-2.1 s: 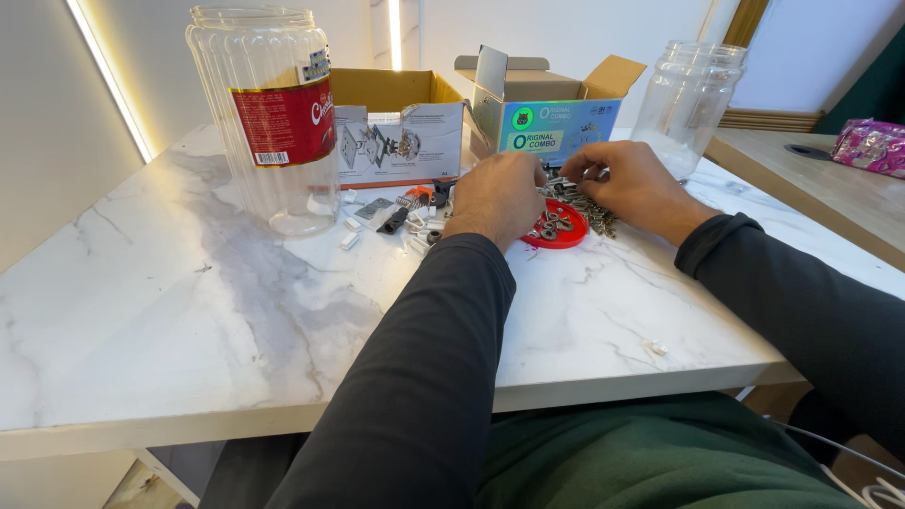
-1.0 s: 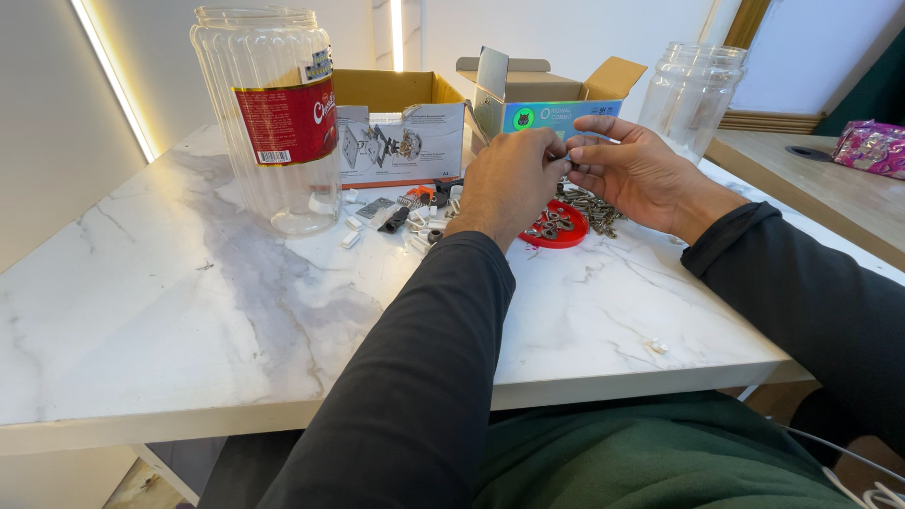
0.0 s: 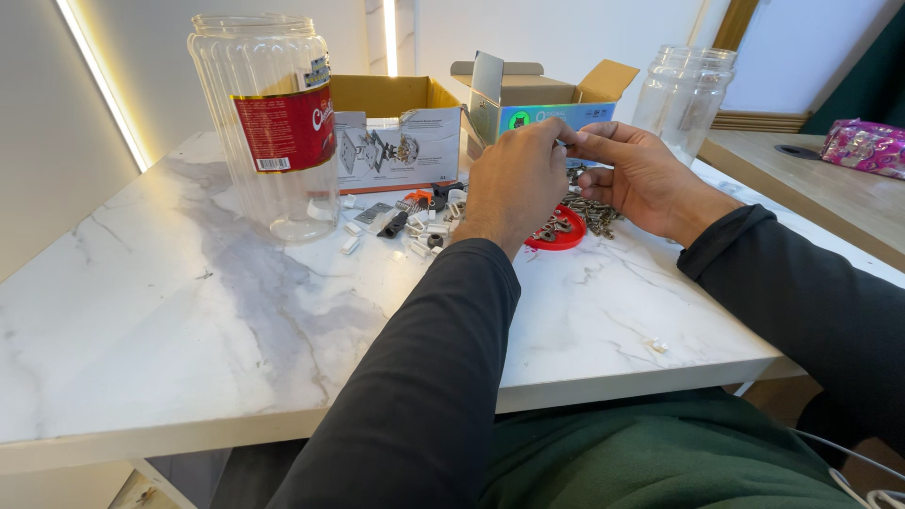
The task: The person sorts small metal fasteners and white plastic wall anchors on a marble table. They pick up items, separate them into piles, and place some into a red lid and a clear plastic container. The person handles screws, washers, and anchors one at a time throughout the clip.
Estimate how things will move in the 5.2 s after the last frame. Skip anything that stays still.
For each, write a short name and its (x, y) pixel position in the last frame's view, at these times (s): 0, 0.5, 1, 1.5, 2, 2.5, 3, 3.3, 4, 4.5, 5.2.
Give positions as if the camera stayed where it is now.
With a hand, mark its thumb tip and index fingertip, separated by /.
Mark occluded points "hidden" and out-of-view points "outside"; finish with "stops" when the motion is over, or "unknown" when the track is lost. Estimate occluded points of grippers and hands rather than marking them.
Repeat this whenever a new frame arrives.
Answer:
small dark screw: (568, 143) (598, 138) (640, 92) (734, 48) (743, 53) hidden hidden hidden hidden hidden hidden
left hand: (558, 150)/(569, 143) (594, 179)/(594, 155) (595, 182)/(598, 170) (576, 181)/(579, 177) (561, 177)/(567, 177) (568, 184)/(571, 181) (563, 181)/(568, 180) (565, 184)/(568, 182) (570, 196)/(547, 175) (576, 193)/(536, 185) (556, 189)/(522, 182)
right hand: (583, 136)/(579, 139) (607, 129)/(613, 125) (649, 84)/(645, 81) (744, 36)/(733, 26) (722, 59)/(729, 35) (674, 79)/(687, 52) (658, 116)/(744, 44) (635, 149)/(723, 92) (636, 124)/(646, 91) (581, 183)/(583, 186) (595, 197)/(586, 176)

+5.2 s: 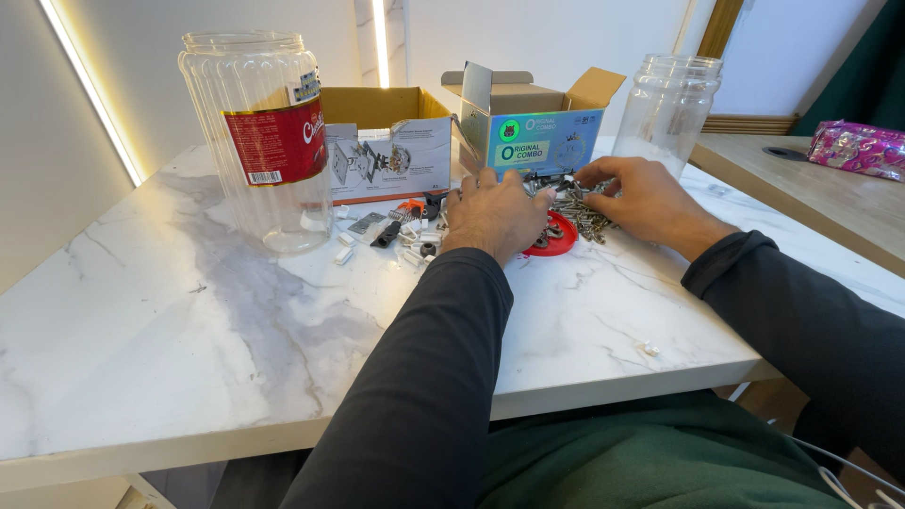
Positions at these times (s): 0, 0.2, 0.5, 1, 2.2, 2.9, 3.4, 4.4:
small silver metal bracket: hidden hidden hidden (577, 152) (542, 143) (427, 94) (442, 106) hidden
left hand: (549, 195)/(516, 189) (552, 203)/(511, 195) (554, 195)/(521, 194) (559, 184)/(538, 148) (533, 157)/(536, 143) (417, 109)/(420, 96) (438, 114)/(435, 105) (423, 130)/(431, 115)
right hand: (587, 202)/(578, 181) (593, 205)/(575, 195) (588, 200)/(575, 191) (588, 160)/(582, 148) (558, 156)/(552, 136) (537, 153)/(533, 150) (545, 157)/(539, 154) (551, 164)/(544, 161)

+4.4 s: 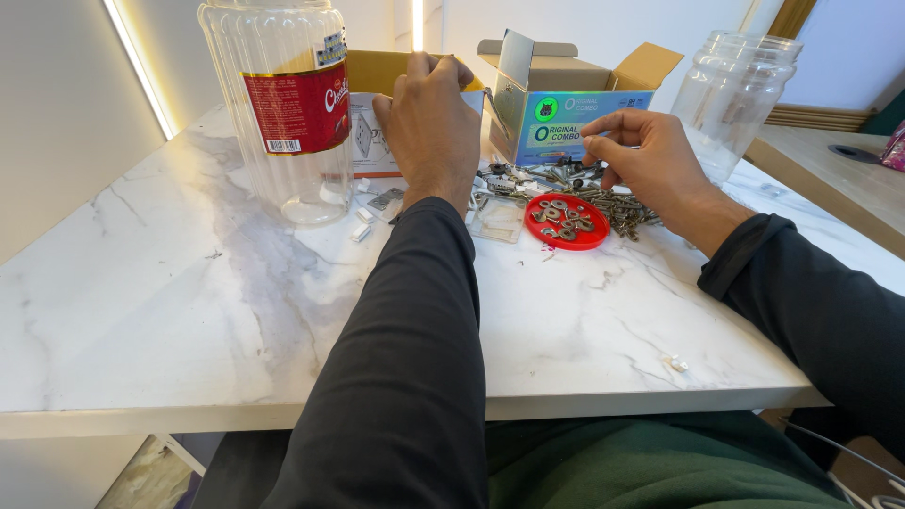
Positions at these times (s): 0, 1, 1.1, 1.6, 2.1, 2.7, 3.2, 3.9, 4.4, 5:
left hand: (454, 99)/(463, 82) (464, 107)/(475, 91) (491, 109)/(499, 93) (525, 192)/(529, 175) (529, 184)/(536, 171) (544, 163)/(540, 159) (524, 157)/(503, 163) (500, 179)/(506, 175) (503, 188)/(502, 170) (579, 143)/(596, 119)
right hand: (591, 144)/(583, 140) (588, 179)/(587, 158) (582, 187)/(574, 173) (585, 188)/(573, 181) (604, 163)/(596, 154) (597, 168)/(596, 158) (592, 177)/(593, 170) (589, 178)/(588, 174) (585, 182)/(582, 177) (598, 133)/(593, 120)

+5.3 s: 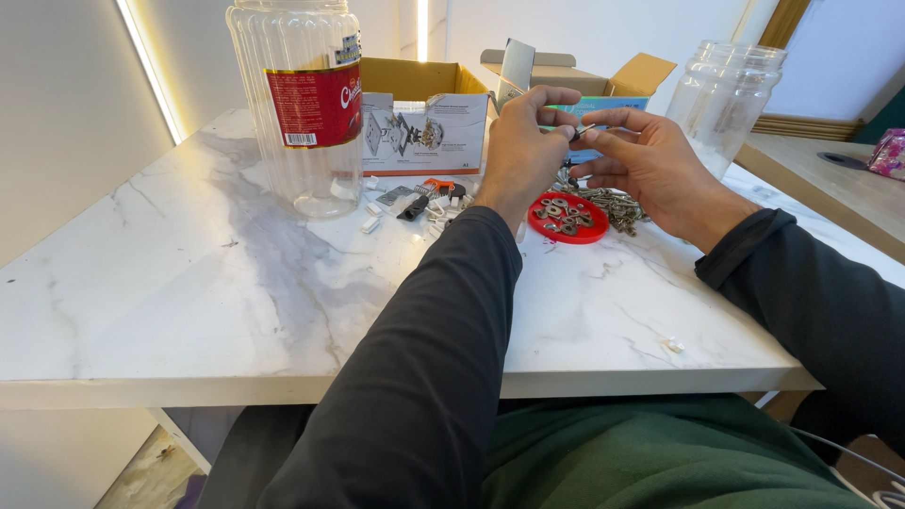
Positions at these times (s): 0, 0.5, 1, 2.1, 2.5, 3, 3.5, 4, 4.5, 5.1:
black flanged bolt: (577, 134) (592, 98) (555, 95) hidden hidden hidden hidden hidden hidden hidden
orange and white plastic clip: (440, 187) hidden hidden hidden hidden hidden hidden (520, 153) (524, 147) (542, 131)
left hand: (566, 130)/(574, 99) (503, 122)/(513, 119) (475, 152)/(479, 151) (465, 199)/(466, 186) (467, 195)/(461, 184) (466, 188)/(464, 175) (475, 157)/(482, 158) (513, 140)/(525, 123) (514, 144)/(525, 106) (517, 116)/(515, 104)
right hand: (595, 133)/(584, 127) (626, 87)/(627, 89) (580, 87)/(583, 85) (545, 151)/(536, 142) (557, 153)/(547, 144) (557, 155)/(549, 145) (553, 156)/(547, 148) (523, 178)/(525, 151) (524, 175)/(530, 145) (549, 148)/(551, 131)

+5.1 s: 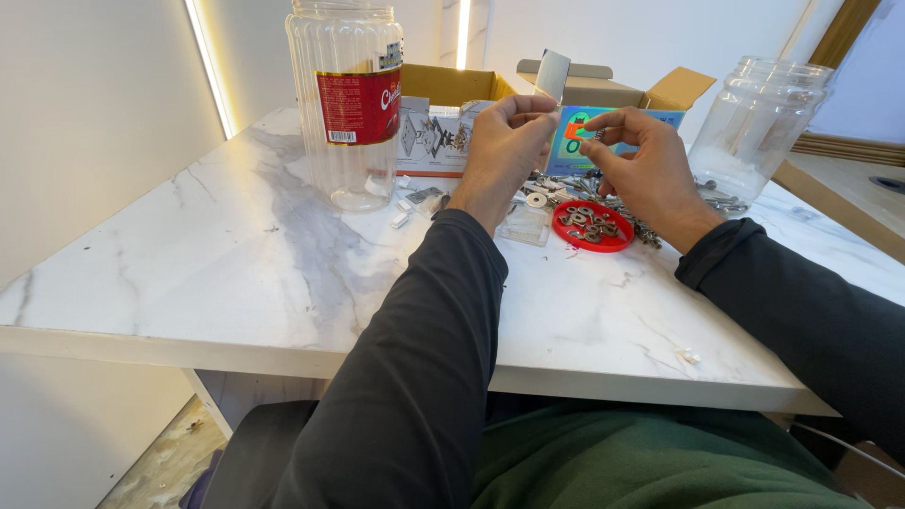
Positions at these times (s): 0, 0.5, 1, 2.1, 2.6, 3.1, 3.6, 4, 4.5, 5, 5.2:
orange and white plastic clip: (578, 131) (642, 59) (625, 72) hidden hidden hidden hidden hidden hidden hidden hidden
left hand: (555, 117)/(553, 105) (552, 152)/(559, 148) (567, 176)/(571, 176) (562, 178)/(528, 170) (545, 187)/(524, 185) (526, 188)/(513, 176) stops
right hand: (584, 149)/(587, 133) (634, 95)/(651, 58) (604, 122)/(633, 71) (589, 163)/(591, 151) (594, 180)/(592, 173) stops

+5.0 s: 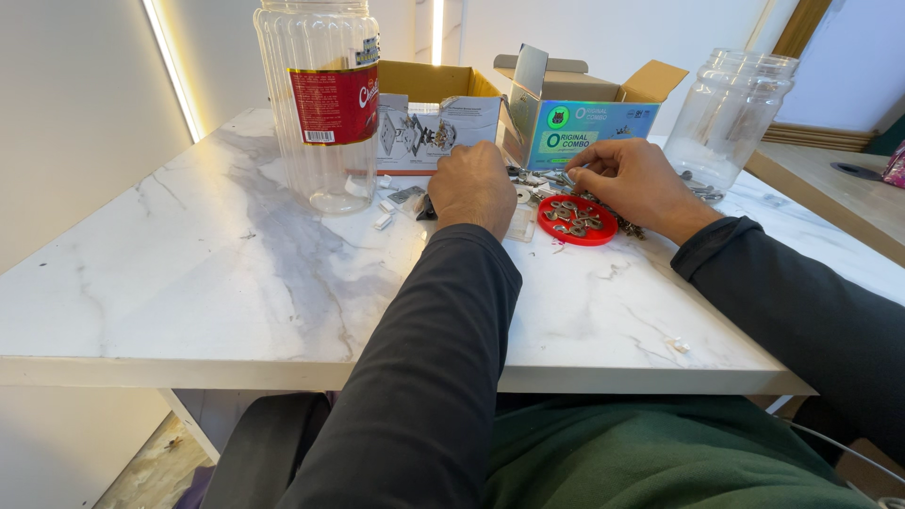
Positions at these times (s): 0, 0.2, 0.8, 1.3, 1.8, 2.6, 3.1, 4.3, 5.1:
black round plastic disc: hidden hidden hidden hidden (558, 151) (567, 141) (565, 129) (576, 99) (584, 101)
left hand: (499, 189)/(489, 175) (500, 189)/(489, 177) (492, 183)/(485, 158) (492, 176)/(494, 167) (549, 151)/(556, 140) (580, 162)/(564, 135) (581, 144)/(565, 112) (493, 151)/(459, 160) (495, 193)/(458, 177)
right hand: (575, 175)/(571, 172) (575, 175)/(571, 172) (575, 177)/(572, 174) (573, 177)/(570, 174) (567, 169)/(564, 152) (586, 131)/(580, 142) (587, 129)/(586, 128) (574, 119)/(580, 95) (568, 133)/(578, 101)

